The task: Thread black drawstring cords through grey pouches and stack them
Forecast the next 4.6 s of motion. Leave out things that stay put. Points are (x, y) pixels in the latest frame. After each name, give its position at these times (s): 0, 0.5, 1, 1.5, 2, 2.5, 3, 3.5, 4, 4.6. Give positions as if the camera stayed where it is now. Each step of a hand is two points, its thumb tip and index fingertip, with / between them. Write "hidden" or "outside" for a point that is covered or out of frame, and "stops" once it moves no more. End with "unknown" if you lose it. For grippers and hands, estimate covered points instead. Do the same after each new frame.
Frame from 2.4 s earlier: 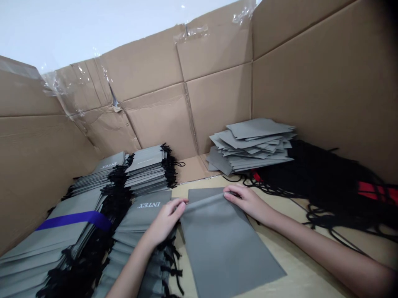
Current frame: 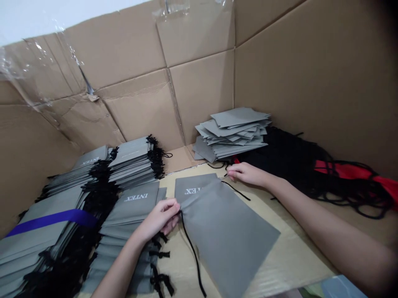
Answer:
grey fabric pouch: (229, 236) (231, 238) (198, 240) (177, 241) (166, 239) (184, 245) (189, 246) (189, 246) (191, 249) (192, 253)
black drawstring cord: (189, 240) (187, 231) (154, 222) (200, 193) (185, 189) (196, 197) (200, 192) (199, 195) (202, 196) (202, 197)
thin metal threading needle: (225, 176) (223, 179) (218, 180) (210, 180) (226, 168) (195, 174) stops
left hand: (181, 203)/(175, 216) (182, 210)/(176, 224) (155, 212)/(147, 226) (137, 211)/(130, 226) (130, 212)/(122, 225) (142, 216)/(131, 227) (147, 220)/(134, 232) (146, 219)/(134, 230) (147, 224)/(132, 234) (146, 223)/(133, 233)
right hand: (228, 173)/(236, 180) (226, 174)/(236, 180) (229, 170)/(238, 176) (232, 168)/(239, 173) (234, 166)/(238, 173) (198, 197)/(200, 196) (209, 185)/(209, 189) (205, 194)/(206, 193) (209, 189)/(211, 194) (210, 191)/(211, 195)

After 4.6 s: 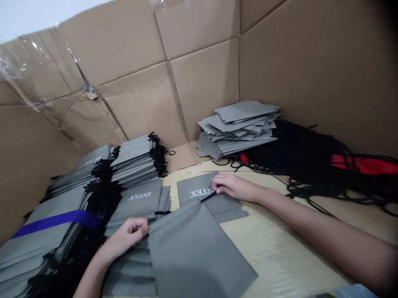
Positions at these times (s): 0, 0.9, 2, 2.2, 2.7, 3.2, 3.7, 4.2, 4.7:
grey fabric pouch: (199, 255) (193, 253) (187, 256) (184, 255) (201, 246) (196, 254) (195, 252) (199, 253) (202, 257)
black drawstring cord: (208, 197) (207, 194) (204, 194) (208, 201) (208, 196) (200, 193) (203, 195) (206, 198) (208, 201)
left hand: (151, 224)/(138, 234) (214, 201)/(211, 192) (202, 203)/(202, 202) (208, 216)/(210, 208) (206, 200)/(211, 197) (194, 196)/(199, 193) (203, 193)/(203, 205) (212, 203)/(211, 211) (215, 206)/(215, 209)
right hand: (216, 190)/(218, 194) (215, 188)/(211, 190) (211, 191)/(213, 191) (207, 195)/(212, 196) (210, 200)/(215, 199) (215, 215)/(215, 213) (205, 204)/(205, 195) (208, 208)/(211, 208) (213, 197)/(211, 203)

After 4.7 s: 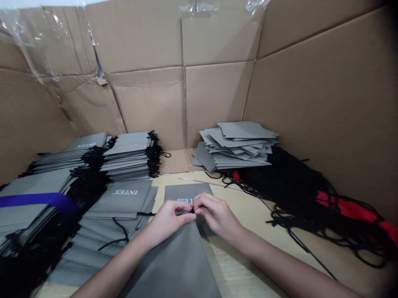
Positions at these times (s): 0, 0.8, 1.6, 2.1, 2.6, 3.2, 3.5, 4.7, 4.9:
grey fabric pouch: (174, 267) (152, 254) (189, 258) (180, 264) (179, 254) (181, 258) (193, 263) (190, 267) (190, 266)
black drawstring cord: (193, 210) (197, 203) (190, 201) (191, 215) (190, 201) (193, 203) (194, 209) (187, 208) (188, 209)
left hand: (199, 217)/(198, 220) (188, 205)/(188, 214) (191, 204)/(195, 212) (194, 221)/(196, 219) (191, 202)/(188, 214) (194, 205)/(193, 214) (194, 210)/(190, 209) (189, 214)/(183, 204) (188, 212)/(185, 203)
right hand: (198, 207)/(195, 213) (213, 194)/(207, 200) (201, 205)/(195, 214) (199, 207)/(194, 212) (189, 213)/(190, 202) (193, 208)/(195, 208) (200, 208)/(193, 213) (188, 209)/(190, 208) (189, 207)/(191, 211)

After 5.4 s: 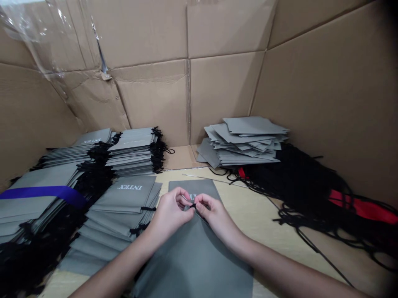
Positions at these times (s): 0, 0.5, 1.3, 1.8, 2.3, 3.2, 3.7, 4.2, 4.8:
left hand: (193, 210)/(190, 200) (194, 205)/(196, 201) (193, 207)/(192, 208) (191, 204)/(192, 203) (192, 205)/(190, 206) (194, 209)/(194, 211) (195, 210)/(196, 213) (199, 210)/(199, 211) (198, 208)/(199, 210)
right hand: (194, 202)/(196, 207) (194, 199)/(197, 206) (194, 202)/(194, 209) (195, 199)/(197, 202) (194, 199)/(197, 204) (196, 204)/(199, 207) (198, 201)/(197, 208) (201, 197)/(200, 207) (199, 199)/(199, 206)

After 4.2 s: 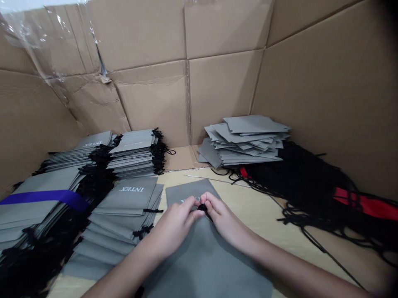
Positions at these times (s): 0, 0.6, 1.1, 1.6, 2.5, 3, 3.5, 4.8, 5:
grey fabric pouch: (206, 265) (203, 263) (200, 267) (205, 266) (205, 262) (201, 265) (200, 270) (198, 266) (198, 266)
left hand: (201, 211)/(202, 212) (201, 210)/(202, 212) (205, 215)/(203, 217) (204, 211)/(202, 220) (197, 205)/(196, 211) (198, 211)/(197, 216) (203, 217)/(200, 218) (199, 212)/(202, 214) (201, 215)/(206, 217)
right hand: (203, 198)/(203, 208) (201, 201)/(201, 208) (199, 206)/(206, 219) (202, 201)/(206, 213) (202, 201)/(202, 205) (202, 201)/(201, 209) (201, 211)/(210, 219) (198, 201)/(204, 214) (197, 204)/(212, 220)

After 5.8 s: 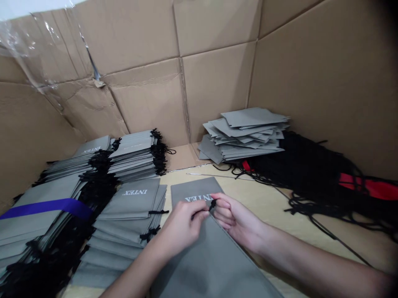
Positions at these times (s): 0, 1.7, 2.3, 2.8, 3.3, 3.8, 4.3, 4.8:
black drawstring cord: (213, 204) (212, 205) (206, 202) (204, 197) (202, 196) (203, 200) stops
left hand: (205, 212)/(208, 220) (211, 206)/(202, 217) (208, 203)/(199, 214) (206, 201)/(206, 212) (205, 201)/(206, 205) (204, 201)/(206, 210) (202, 201)/(202, 211) (201, 198)/(199, 210)
right hand: (212, 194)/(226, 206) (211, 194)/(227, 209) (208, 192)/(221, 207) (214, 184)/(212, 205) (205, 196)/(211, 209) (204, 200)/(211, 212) (205, 195)/(209, 210) (209, 196)/(202, 198)

